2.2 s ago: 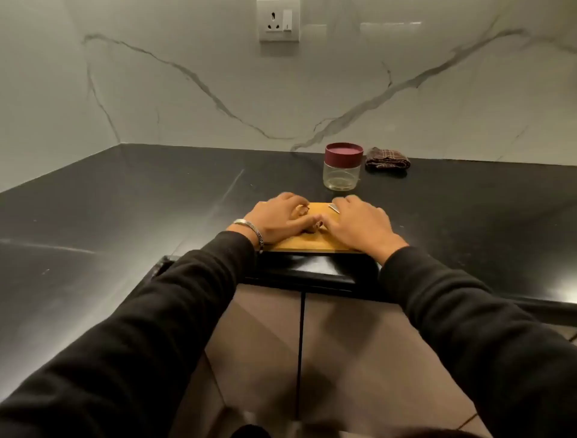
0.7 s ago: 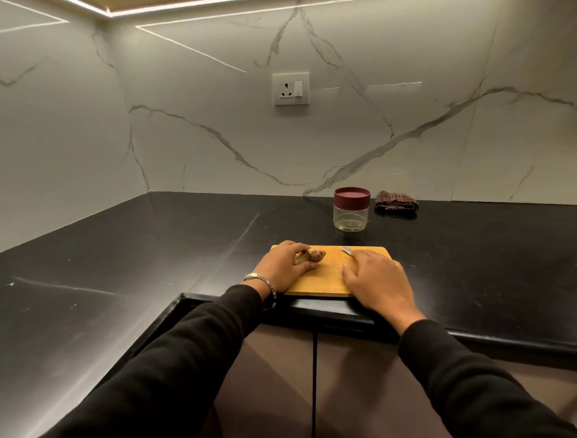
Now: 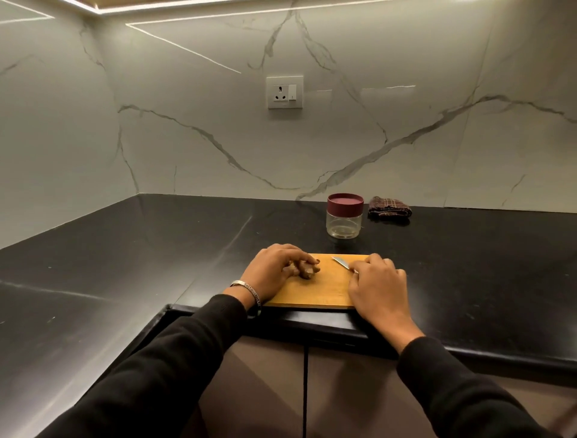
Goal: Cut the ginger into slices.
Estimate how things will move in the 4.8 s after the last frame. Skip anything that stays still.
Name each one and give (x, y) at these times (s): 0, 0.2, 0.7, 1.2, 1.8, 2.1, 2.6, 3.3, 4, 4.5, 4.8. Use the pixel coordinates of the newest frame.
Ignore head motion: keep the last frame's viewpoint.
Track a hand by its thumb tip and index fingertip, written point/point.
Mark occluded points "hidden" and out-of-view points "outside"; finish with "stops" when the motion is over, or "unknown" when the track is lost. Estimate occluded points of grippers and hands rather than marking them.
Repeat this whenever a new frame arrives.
ginger root: (304, 268) (312, 268) (309, 268) (313, 269) (316, 271) stops
small knife with green handle: (347, 266) (347, 268) (347, 271) (349, 266) (342, 251) (340, 258) (335, 261) (326, 267) stops
left hand: (295, 268)/(312, 260) (306, 269)/(322, 262) (313, 279)/(314, 256) (321, 283)/(317, 260) (324, 280)/(318, 260) (313, 274)/(315, 261) (317, 277)/(319, 266) (314, 276)/(317, 271) stops
right hand: (355, 268)/(351, 267) (357, 266)/(349, 263) (356, 268)/(362, 265) (363, 263)/(361, 274) (347, 259)/(351, 261) (346, 262)/(347, 270) (345, 268)/(334, 249) (338, 276)/(328, 254) (337, 277)/(328, 253) (333, 272)/(320, 253) (332, 273)/(320, 254)

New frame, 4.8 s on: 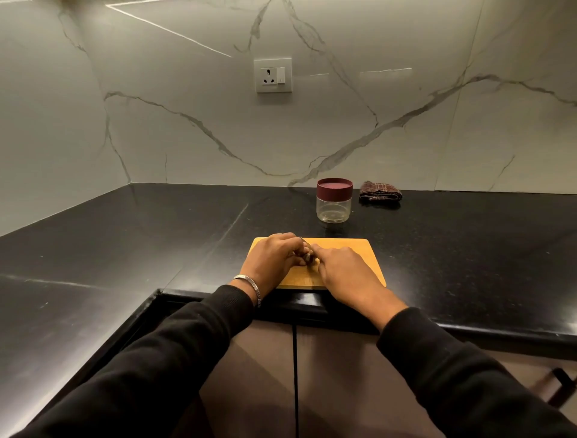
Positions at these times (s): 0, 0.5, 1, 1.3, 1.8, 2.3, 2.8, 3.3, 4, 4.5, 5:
small knife with green handle: (311, 249) (310, 250) (310, 249) (311, 251) (320, 266) (333, 259) (326, 266) (339, 261) (365, 252) (343, 257) (331, 266)
left hand: (301, 257)/(302, 254) (300, 254)/(302, 255) (300, 254)/(302, 255) (299, 255)/(303, 255) (301, 255)/(303, 255) (302, 256)/(304, 253) (301, 257)/(305, 248) (303, 257)/(305, 249) (308, 259)/(305, 250) (303, 257)/(305, 249) (316, 259)/(315, 250)
right hand: (319, 254)/(308, 237) (322, 259)/(310, 238) (319, 258)/(306, 243) (321, 259)/(309, 240) (334, 273)/(319, 248) (343, 265)/(331, 245) (338, 270)/(326, 247) (352, 266)/(340, 246) (372, 260)/(368, 256) (355, 266)/(343, 238) (337, 277)/(331, 249)

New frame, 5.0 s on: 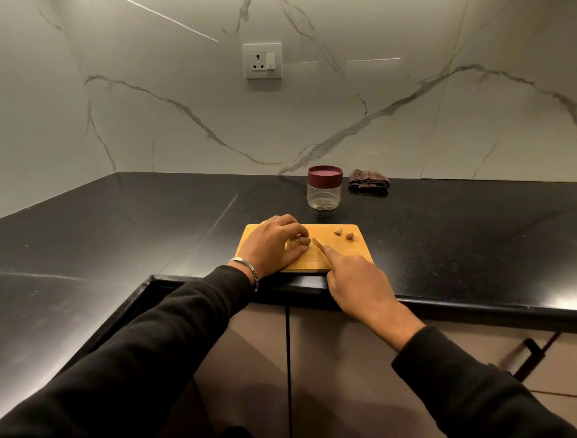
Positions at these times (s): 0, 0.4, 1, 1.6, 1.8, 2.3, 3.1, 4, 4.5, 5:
ginger root: (298, 240) (297, 241) (296, 241) (295, 240) (295, 240) (294, 240) (264, 230) (296, 243) (297, 248) (297, 248)
small knife with green handle: (322, 250) (315, 241) (310, 245) (325, 248) (335, 246) (333, 236) (336, 242) (338, 249) (340, 248) (334, 251)
left hand: (307, 244)/(307, 235) (307, 242)/(306, 236) (304, 241)/(301, 237) (305, 239)/(300, 235) (304, 239)/(300, 234) (305, 239)/(299, 233) (326, 238)/(335, 232) (305, 236)/(303, 237) (308, 233)/(300, 232) (304, 240)/(303, 233)
right hand: (328, 260)/(322, 233) (323, 254)/(318, 227) (315, 255)/(309, 234) (331, 255)/(322, 233) (345, 251)/(329, 227) (353, 250)/(338, 230) (351, 250)/(337, 234) (348, 253)/(343, 239) (350, 255)/(343, 240) (343, 261)/(334, 234)

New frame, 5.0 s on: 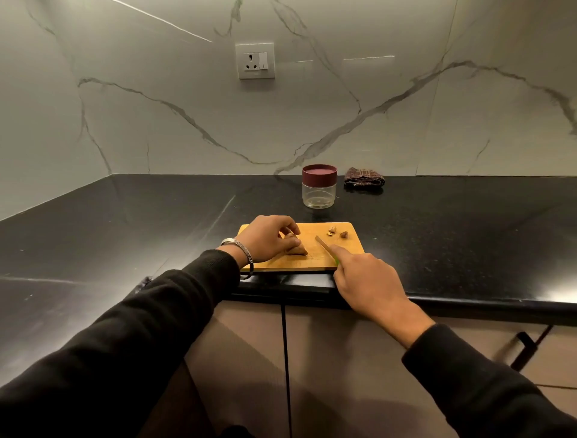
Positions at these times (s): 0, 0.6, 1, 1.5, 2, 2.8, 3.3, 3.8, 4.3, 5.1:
small knife with green handle: (328, 249) (311, 248) (308, 246) (306, 249) (315, 258) (331, 239) (334, 241) (342, 242) (341, 241) (323, 251)
right hand: (337, 259)/(328, 233) (321, 259)/(312, 231) (316, 260)/(310, 231) (309, 259)/(303, 235) (331, 270)/(317, 243) (348, 244)/(331, 227) (354, 248)/(338, 229) (355, 252)/(348, 233) (353, 252)/(346, 233) (334, 268)/(321, 235)

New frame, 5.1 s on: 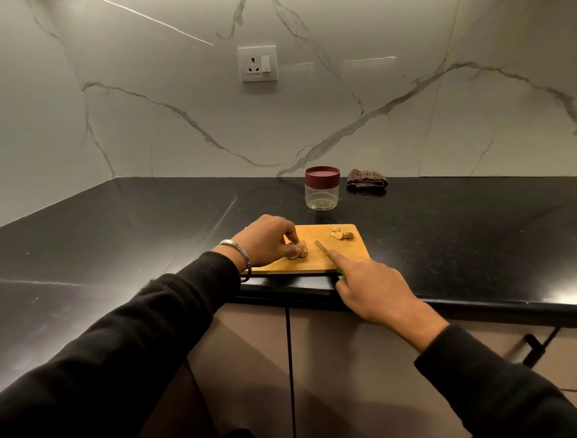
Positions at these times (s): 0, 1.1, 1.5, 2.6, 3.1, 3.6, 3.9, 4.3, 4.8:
left hand: (302, 246)/(297, 242) (295, 244)/(304, 242) (290, 239)/(304, 243) (296, 247)/(306, 229) (304, 247)/(302, 234) (295, 248)/(302, 239) stops
right hand: (339, 271)/(326, 237) (328, 261)/(320, 230) (329, 264)/(320, 233) (331, 262)/(323, 232) (330, 262)/(323, 231) (332, 262)/(324, 230) (334, 263)/(327, 231) (331, 265)/(325, 233) (329, 266)/(324, 233)

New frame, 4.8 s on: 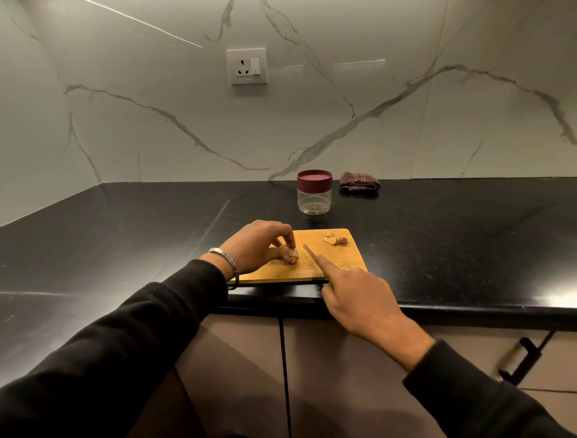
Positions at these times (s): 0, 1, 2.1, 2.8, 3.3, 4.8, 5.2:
small knife with green handle: (315, 258) (307, 256) (302, 256) (303, 267) (316, 267) (297, 249) (297, 248)
right hand: (323, 274)/(317, 240) (315, 271)/(304, 238) (302, 262)/(295, 235) (311, 284)/(302, 251) (336, 282)/(320, 251) (306, 260)/(296, 234) (305, 261)/(296, 234)

